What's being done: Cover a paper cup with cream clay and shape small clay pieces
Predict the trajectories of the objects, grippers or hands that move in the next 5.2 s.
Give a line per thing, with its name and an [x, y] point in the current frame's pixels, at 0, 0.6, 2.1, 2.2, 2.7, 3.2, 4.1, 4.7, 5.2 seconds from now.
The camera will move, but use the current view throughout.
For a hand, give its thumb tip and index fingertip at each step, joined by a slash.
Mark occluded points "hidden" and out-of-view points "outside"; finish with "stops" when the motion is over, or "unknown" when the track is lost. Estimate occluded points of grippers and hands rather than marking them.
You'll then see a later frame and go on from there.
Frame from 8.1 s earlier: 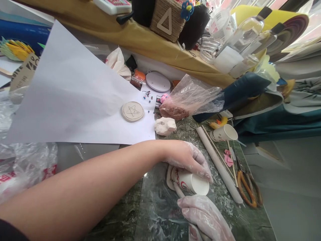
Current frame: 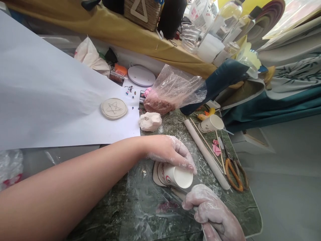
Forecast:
craft knife with a pale handle: [178, 195] [178, 196] [181, 199] [181, 198] [184, 193] [184, 196] [184, 202] [177, 196] [168, 191]
right hand: [210, 218]/[202, 227] [207, 220]/[203, 232] [208, 229]/[200, 236] [209, 226]/[202, 231] [214, 213]/[208, 219] unknown

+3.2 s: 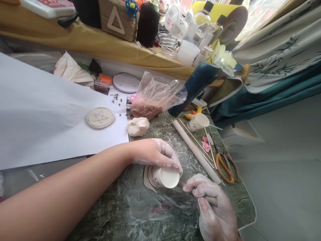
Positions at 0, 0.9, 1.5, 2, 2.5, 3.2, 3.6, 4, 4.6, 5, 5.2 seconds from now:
craft knife with a pale handle: [171, 196] [169, 202] [162, 197] [155, 194] [150, 194] [150, 191] [157, 195] [168, 207] [151, 204] [195, 207] [197, 194]
left hand: [180, 170]/[180, 173] [180, 169]/[178, 171] [180, 170]/[179, 171] [180, 169]/[179, 171] [180, 169]/[179, 171] [180, 169]/[180, 172] [180, 169]/[178, 171] [180, 169]/[178, 171] [180, 169]/[177, 170] [181, 170]/[178, 170] [185, 152]/[179, 154]

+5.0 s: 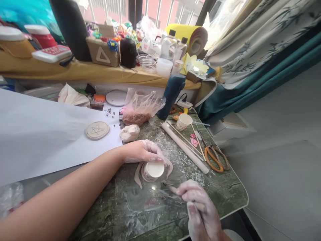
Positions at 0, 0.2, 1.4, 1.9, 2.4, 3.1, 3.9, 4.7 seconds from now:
craft knife with a pale handle: [177, 191] [181, 183] [189, 169] [189, 165] [190, 170] [189, 171] [188, 170] [180, 182]
curved cream clay offcut: [137, 176] [137, 176] [137, 176] [137, 176] [137, 176] [136, 174] [139, 169] [138, 153]
left hand: [163, 163]/[164, 165] [163, 147]/[163, 151] [139, 182]/[134, 162] [138, 182]/[134, 162] [142, 182]/[136, 164] [136, 183]/[139, 169] [137, 176]/[140, 172] [140, 156]/[144, 151]
right hand: [190, 206]/[183, 202] [189, 186]/[182, 184] [193, 172]/[188, 173] [198, 163]/[190, 164] [199, 168]/[192, 170] [196, 167]/[191, 170] [197, 164]/[192, 167] [185, 164]/[182, 172]

